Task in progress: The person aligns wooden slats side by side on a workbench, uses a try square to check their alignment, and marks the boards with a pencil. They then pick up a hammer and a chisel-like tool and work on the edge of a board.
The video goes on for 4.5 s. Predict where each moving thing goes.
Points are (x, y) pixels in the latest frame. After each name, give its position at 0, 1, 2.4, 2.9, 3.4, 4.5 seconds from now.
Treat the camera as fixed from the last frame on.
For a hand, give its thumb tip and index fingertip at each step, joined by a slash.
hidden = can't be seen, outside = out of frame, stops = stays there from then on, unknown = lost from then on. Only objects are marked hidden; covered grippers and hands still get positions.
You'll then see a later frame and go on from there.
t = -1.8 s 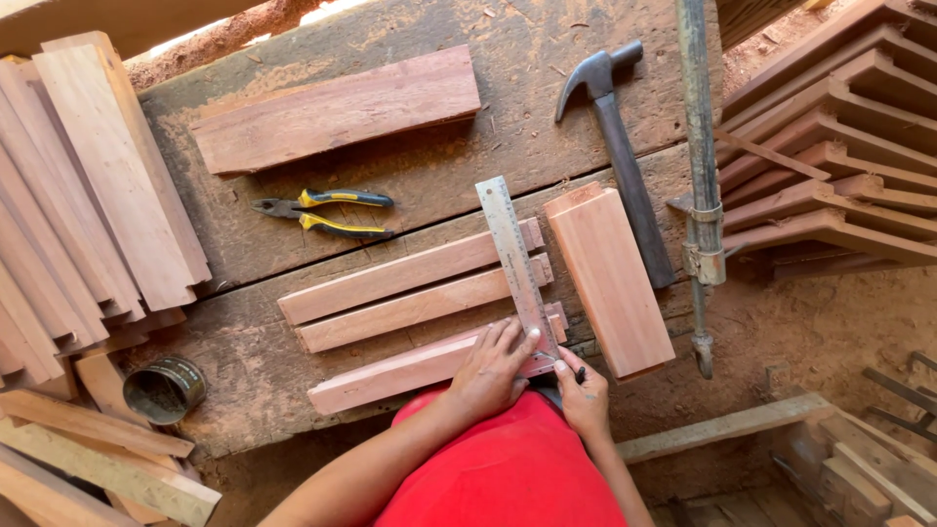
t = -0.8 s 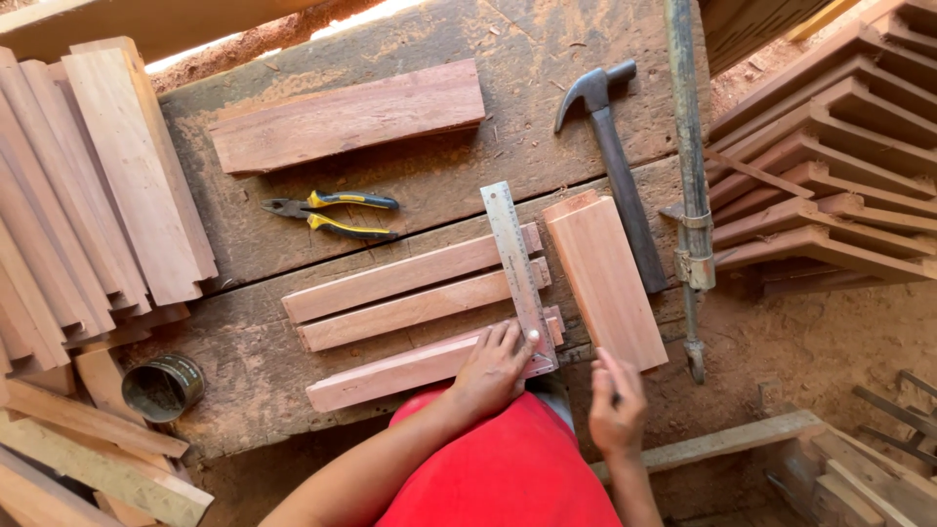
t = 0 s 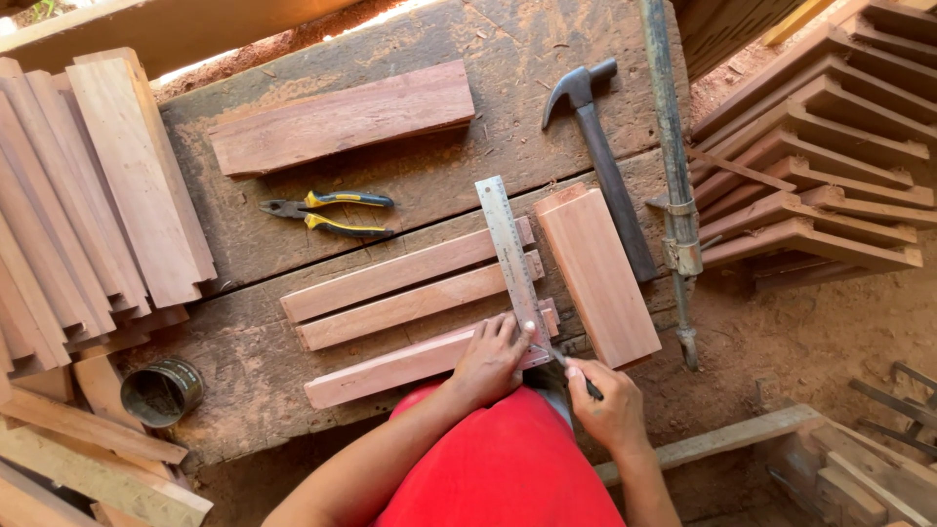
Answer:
metal try square: (512, 271) (509, 274) hidden hidden outside hidden
dark marking pen: (574, 372) (719, 395) (591, 484) (567, 526) outside hidden
left hand: (517, 369)/(528, 323) (509, 387)/(528, 334) unknown
right hand: (576, 373)/(569, 361) (751, 460)/(727, 399) (574, 479)/(571, 475) outside outside unknown

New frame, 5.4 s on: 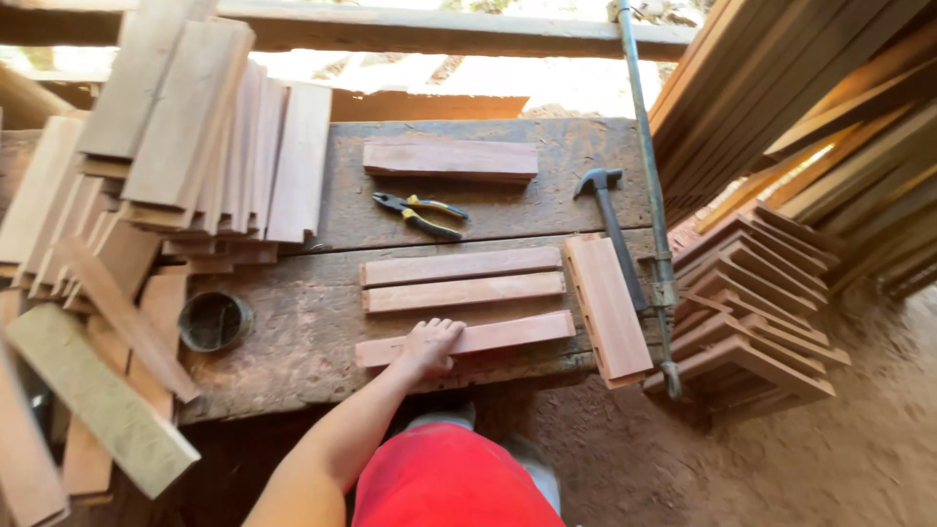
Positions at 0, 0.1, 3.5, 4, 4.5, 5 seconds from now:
claw hammer: (613, 231) (613, 231) hidden hidden hidden (581, 399)
chisel with dark handle: hidden hidden (95, 378) (73, 362) (64, 384) (53, 422)
left hand: (447, 359)/(460, 326) (443, 354)/(459, 328) (78, 431)/(16, 436) (92, 400)/(86, 387) (84, 420)/(53, 426) (42, 414)/(11, 388)

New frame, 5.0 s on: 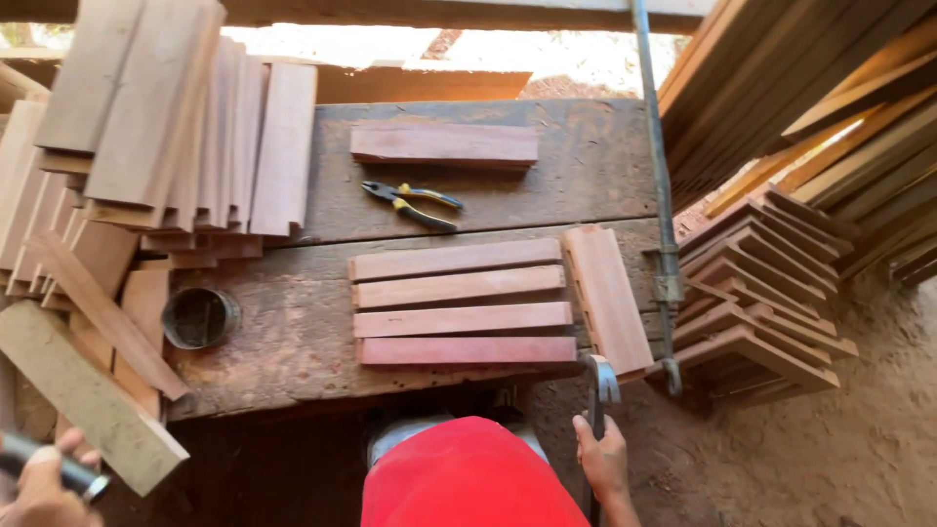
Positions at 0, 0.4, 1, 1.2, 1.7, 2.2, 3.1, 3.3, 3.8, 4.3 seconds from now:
claw hammer: (599, 425) (628, 427) (645, 456) (639, 464) (646, 457) (641, 450) stops
chisel with dark handle: (51, 465) (316, 310) (574, 281) (595, 262) (662, 288) (610, 295) (609, 292) (609, 288) (604, 271) (602, 284)
left hand: (40, 458)/(4, 433) (374, 338)/(277, 295) (586, 251)/(576, 223) (629, 265)/(617, 266) (673, 304)/(692, 270) (640, 304)/(618, 307) (629, 305)/(616, 307) (629, 302)/(617, 304) (624, 286)/(613, 286) (621, 297)/(611, 297)
right hand: (581, 418)/(580, 421) (614, 436)/(611, 431) (629, 460)/(626, 464) (623, 471)/(623, 473) (629, 463)/(629, 463) (624, 458)/(625, 453) stops

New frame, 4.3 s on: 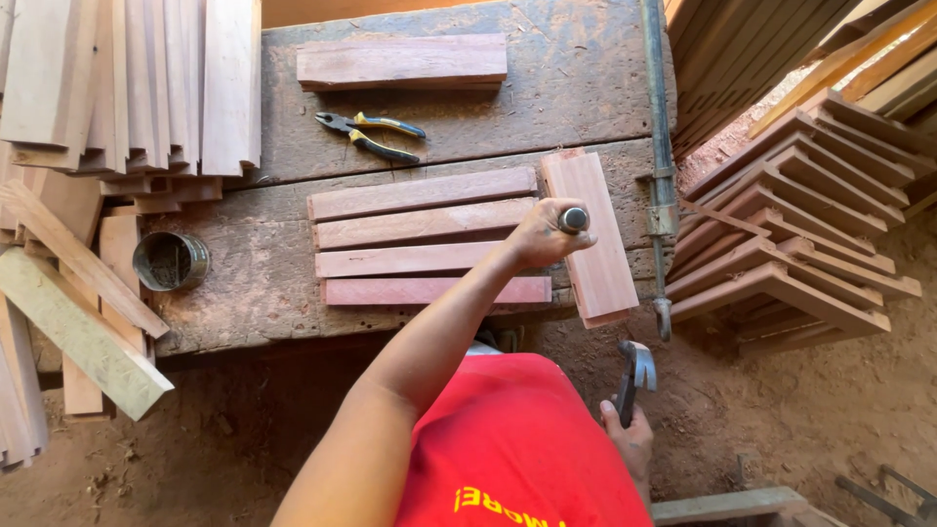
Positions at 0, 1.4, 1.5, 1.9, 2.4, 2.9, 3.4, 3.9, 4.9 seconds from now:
claw hammer: (627, 398) (887, 405) (807, 297) (899, 367) (777, 266) (741, 287) (614, 309) (624, 371) (652, 360)
left hand: (591, 239)/(577, 239) (590, 250)/(579, 249) (590, 250)/(579, 248) (587, 250)/(575, 249) (584, 250)/(578, 244) (581, 252)/(575, 246) (578, 237)/(576, 228) (602, 214)/(577, 225) (591, 231)/(572, 241)
right hand: (607, 407)/(612, 402) (904, 413)/outside (680, 347)/(717, 352) (864, 365)/outside (741, 315)/(798, 286) (718, 327)/(786, 286) (599, 349)/(640, 304) (611, 400)/(636, 374) (638, 384)/(678, 346)

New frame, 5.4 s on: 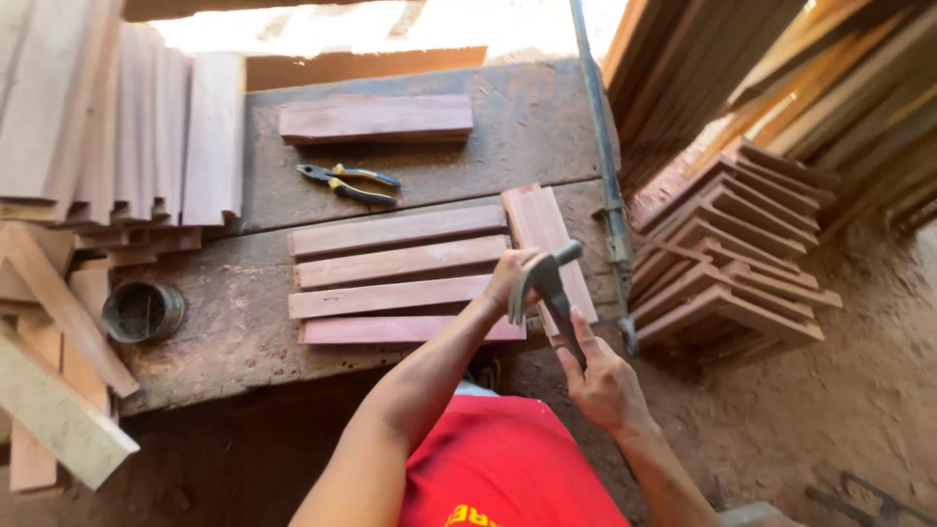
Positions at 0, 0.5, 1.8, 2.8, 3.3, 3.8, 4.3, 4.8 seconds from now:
claw hammer: (561, 319) (558, 315) (628, 371) (572, 298) (558, 262) (572, 294) stops
chisel with dark handle: (523, 275) (527, 273) hidden (525, 261) (522, 277) (522, 331) (533, 335) (521, 332)
left hand: (550, 282)/(547, 279) (558, 280)/(546, 275) (565, 243)/(545, 251) (539, 275)/(535, 256) (519, 291)/(522, 263) (466, 309)/(471, 276) (457, 300)/(457, 269) (464, 306)/(444, 277)
right hand: (567, 359)/(579, 316) (580, 350)/(587, 322) (624, 391)/(653, 352) (567, 322)/(584, 301) (534, 259)/(533, 241) (541, 372)/(526, 329) (522, 383)/(536, 345) (525, 372)/(533, 348)

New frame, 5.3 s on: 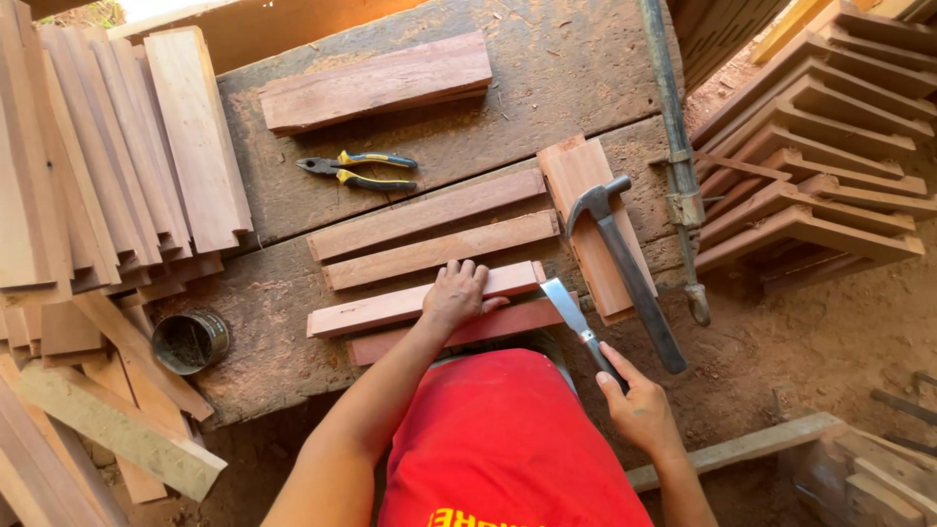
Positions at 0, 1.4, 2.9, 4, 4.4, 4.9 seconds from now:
chisel with dark handle: (586, 334) (570, 329) (557, 305) (590, 322) (600, 344) (555, 352)
pale pink wooden slat: (426, 300) (427, 291) (427, 290) (401, 304) (426, 304) (425, 305)
left hand: (505, 297)/(478, 272) (504, 295)/(482, 266) (502, 296)/(482, 264) (468, 299)/(461, 281) (499, 288)/(490, 259) (553, 340)/(574, 316)
right hand: (605, 380)/(604, 348) (582, 373)/(584, 341) (556, 351)/(562, 320) (605, 365)/(604, 336) (610, 389)/(621, 362) (608, 368)/(566, 350)

